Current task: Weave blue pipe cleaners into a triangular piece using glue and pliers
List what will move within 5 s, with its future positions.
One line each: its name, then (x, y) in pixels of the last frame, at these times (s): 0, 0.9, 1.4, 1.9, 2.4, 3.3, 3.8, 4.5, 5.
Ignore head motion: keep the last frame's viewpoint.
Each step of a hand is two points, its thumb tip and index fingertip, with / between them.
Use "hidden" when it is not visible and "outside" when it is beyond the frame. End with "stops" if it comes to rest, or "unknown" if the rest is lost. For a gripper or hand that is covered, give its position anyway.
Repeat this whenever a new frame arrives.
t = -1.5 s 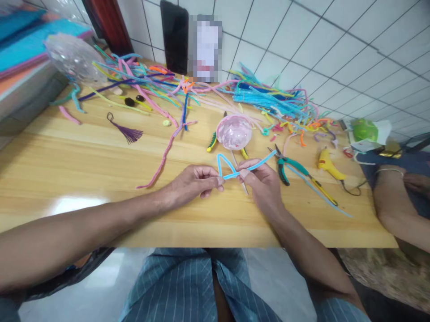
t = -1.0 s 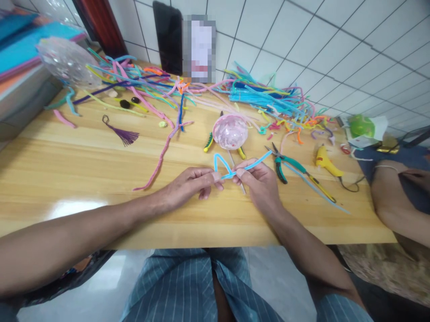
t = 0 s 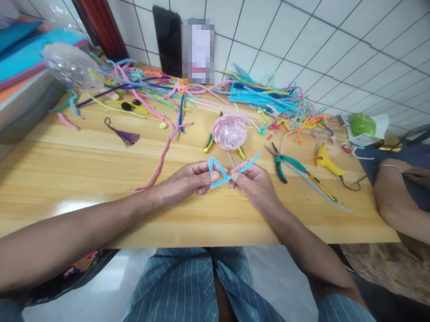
left hand: (223, 176)/(224, 178) (220, 174)/(215, 177) (219, 170)/(217, 171) (220, 175)/(218, 172) (212, 168)/(219, 164) (210, 163)/(220, 164) (213, 165)/(222, 162) (218, 163)/(218, 169) (221, 172)/(218, 172)
right hand: (229, 174)/(231, 175) (218, 181)/(223, 181) (221, 180)/(225, 181) (219, 180)/(224, 181) (222, 179)/(227, 181) (224, 178)/(227, 178) (228, 173)/(230, 177) (227, 178)/(231, 181) (230, 171)/(231, 175)

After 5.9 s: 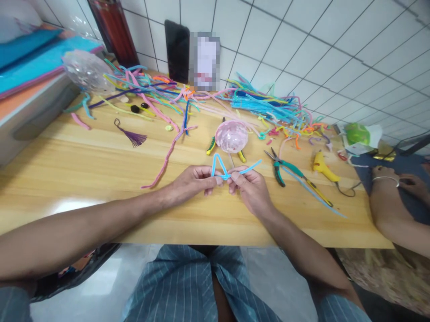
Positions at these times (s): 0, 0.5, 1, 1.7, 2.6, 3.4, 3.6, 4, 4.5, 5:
light blue pipe cleaner triangle: (224, 171) (220, 162) (217, 159) (220, 164) (219, 169) (225, 166) (227, 166) (225, 167) (225, 164) (225, 176)
left hand: (225, 181)/(224, 184) (220, 172)/(221, 175) (218, 171)/(216, 176) (220, 177)/(217, 182) (216, 176)/(210, 184) (224, 178)/(215, 177) (222, 176)/(220, 171) (220, 175)/(217, 177) (220, 172)/(217, 174) (223, 184)/(218, 186)
right hand: (231, 172)/(229, 174) (226, 167)/(227, 170) (223, 168)/(223, 171) (222, 172)/(229, 177) (218, 177)/(217, 176) (225, 176)/(229, 187) (227, 177)/(229, 187) (224, 178)/(226, 188) (222, 178)/(224, 187) (227, 174)/(226, 177)

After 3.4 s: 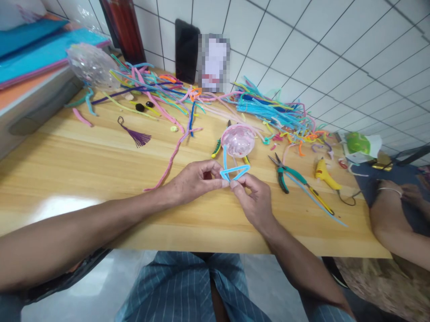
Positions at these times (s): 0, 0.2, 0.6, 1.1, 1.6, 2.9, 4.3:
light blue pipe cleaner triangle: (232, 172) (235, 172) (232, 173) (233, 170) (232, 181) (232, 183) (230, 187)
left hand: (232, 185)/(221, 182) (230, 182)/(226, 176) (228, 181)/(223, 182) (228, 178)/(223, 179) (231, 190)/(224, 191) (227, 186)/(226, 191) (224, 186)/(222, 191)
right hand: (232, 182)/(235, 193) (234, 183)/(235, 193) (231, 184)/(233, 194) (229, 183)/(231, 193) (234, 180)/(233, 183) (231, 182)/(229, 184) (228, 184)/(223, 184)

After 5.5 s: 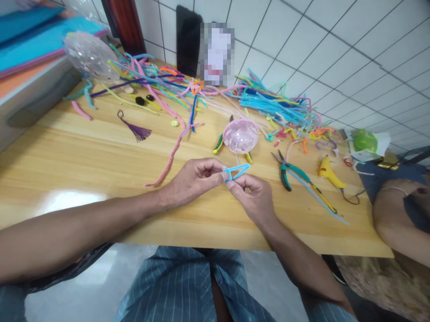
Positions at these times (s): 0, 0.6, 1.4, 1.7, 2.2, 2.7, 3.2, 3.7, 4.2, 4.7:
light blue pipe cleaner triangle: (236, 172) (234, 171) (232, 169) (232, 168) (233, 169) (229, 165) (230, 164) (226, 164) (228, 165) (230, 168)
right hand: (229, 182)/(237, 195) (227, 181)/(235, 192) (229, 179)/(234, 187) (229, 178)/(234, 184) (231, 177)/(237, 184) (235, 174)/(235, 179) (231, 174)/(232, 178) (233, 175)/(233, 179) stops

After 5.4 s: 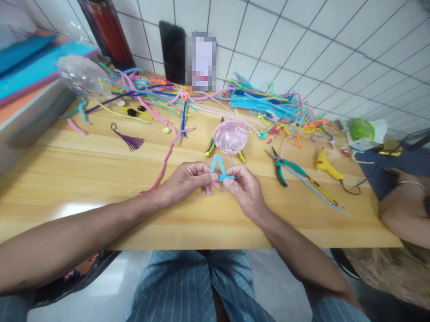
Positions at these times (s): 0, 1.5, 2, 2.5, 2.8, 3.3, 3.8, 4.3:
left hand: (221, 176)/(215, 183) (223, 178)/(217, 180) (218, 168)/(219, 175) (217, 168)/(218, 176) (223, 179)/(218, 178) (219, 178)/(216, 178) (220, 183)/(217, 185) (221, 183)/(218, 183)

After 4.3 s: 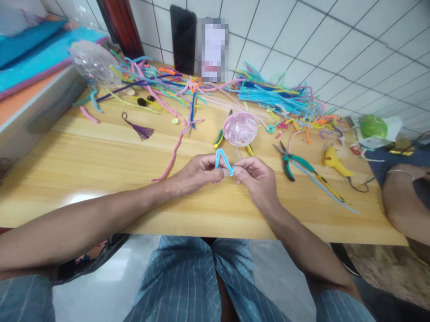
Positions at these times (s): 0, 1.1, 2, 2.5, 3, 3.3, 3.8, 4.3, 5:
light blue pipe cleaner triangle: (224, 163) (223, 161) (229, 168) (234, 168) (234, 172) (233, 161) (232, 157) stops
left hand: (231, 174)/(227, 175) (234, 172)/(225, 171) (235, 176)/(234, 168) (234, 173)/(229, 170) (233, 169)/(227, 173) (227, 157)/(217, 169) (229, 164)/(222, 167) (231, 164)/(225, 169) (231, 161)/(227, 164)
right hand: (232, 168)/(234, 169) (230, 169)/(227, 171) (236, 169)/(227, 164) (237, 167)/(233, 164) (234, 168)/(232, 166) (227, 171)/(230, 167) (230, 169)/(236, 164) (234, 168)/(232, 168) (234, 169)/(230, 170)

